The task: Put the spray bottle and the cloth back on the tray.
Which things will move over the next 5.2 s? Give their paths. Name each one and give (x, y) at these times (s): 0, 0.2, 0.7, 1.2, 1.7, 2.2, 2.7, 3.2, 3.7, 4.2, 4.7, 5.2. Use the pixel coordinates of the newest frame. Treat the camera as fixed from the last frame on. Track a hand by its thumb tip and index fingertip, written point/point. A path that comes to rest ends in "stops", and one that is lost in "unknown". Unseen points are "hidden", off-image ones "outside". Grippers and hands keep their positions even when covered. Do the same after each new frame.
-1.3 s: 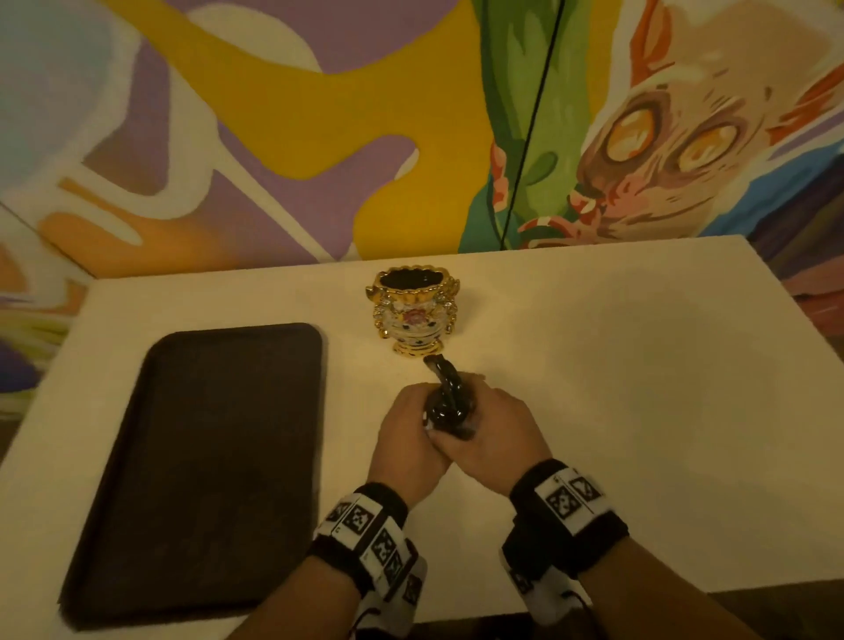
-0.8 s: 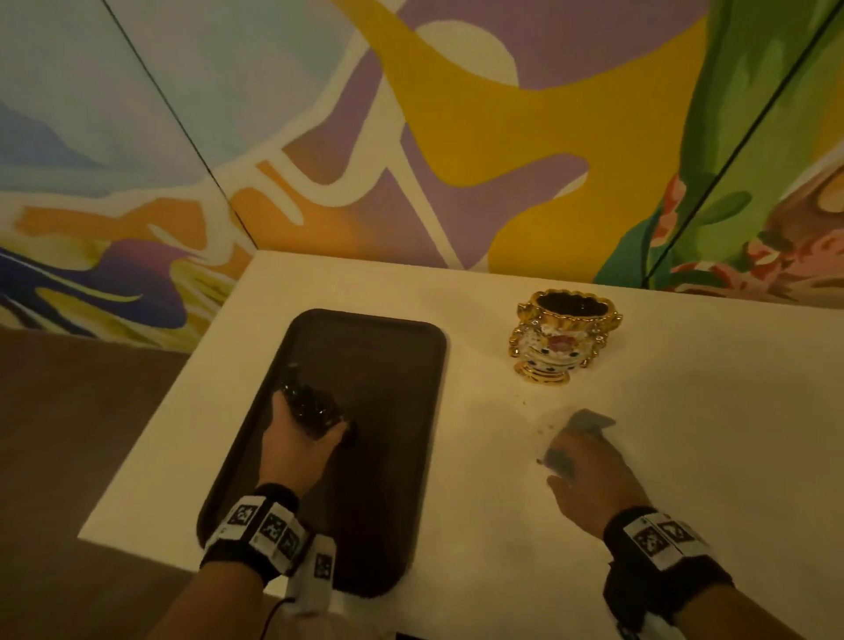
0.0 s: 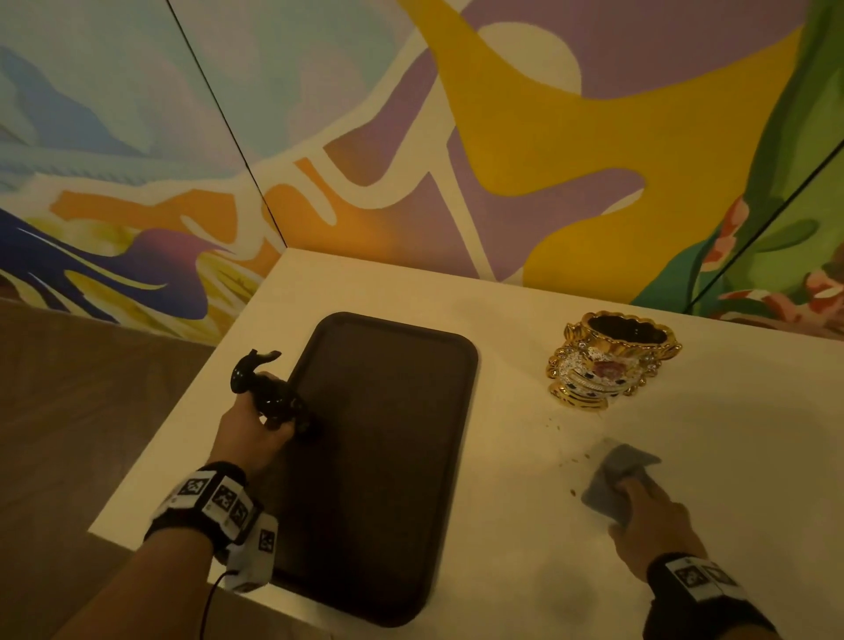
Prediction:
black spray bottle: (273, 397) (268, 395) (303, 359) (308, 352) stops
gray cloth: (617, 480) (615, 479) (618, 479) (581, 495) (401, 480) (304, 464) (331, 513) (330, 415) (334, 494) (346, 489) stops
left hand: (292, 424)/(273, 392) (288, 420)/(279, 390) (319, 381)/(305, 353) (308, 410)/(303, 391) (372, 447)/(371, 466) (307, 419)/(305, 438) (303, 446)/(297, 443) (250, 398)/(268, 390) (283, 542)/(299, 510) (299, 540)/(311, 456) (321, 574)/(333, 475) (320, 430)/(290, 396)
right hand: (608, 524)/(616, 490) (606, 521)/(613, 492) (616, 510)/(611, 497) (586, 481)/(575, 462) (407, 463)/(403, 428) (326, 487)/(356, 446) (316, 443)/(315, 444) (387, 394)/(369, 389) (361, 544)/(376, 525) (383, 525)/(385, 472) (386, 539)/(383, 468) (383, 522)/(386, 457)

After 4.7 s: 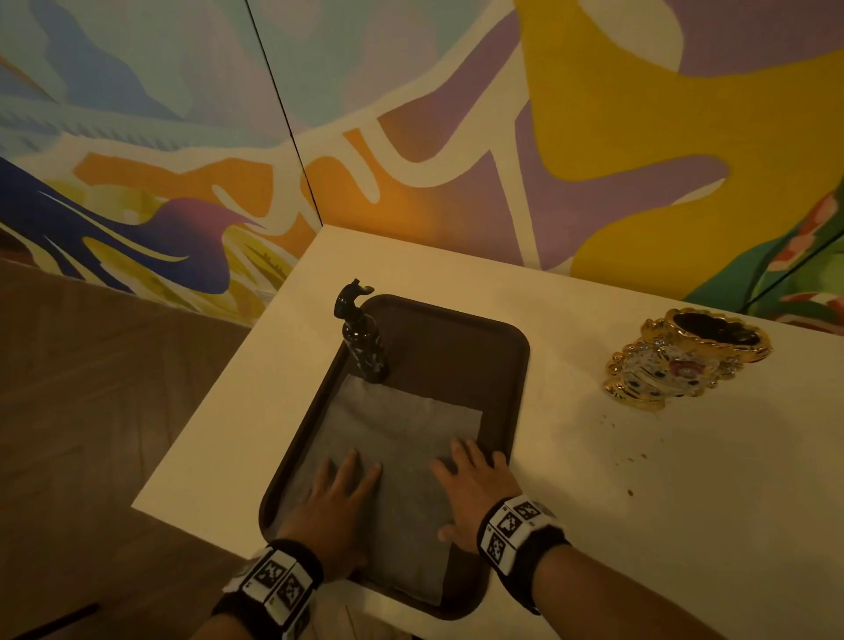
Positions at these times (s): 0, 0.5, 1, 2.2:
black spray bottle: (361, 335) (361, 335) (369, 301) (376, 300)
left hand: (374, 562)/(383, 463) (377, 416)/(343, 380) (395, 306)/(374, 291) (375, 553)/(399, 451)

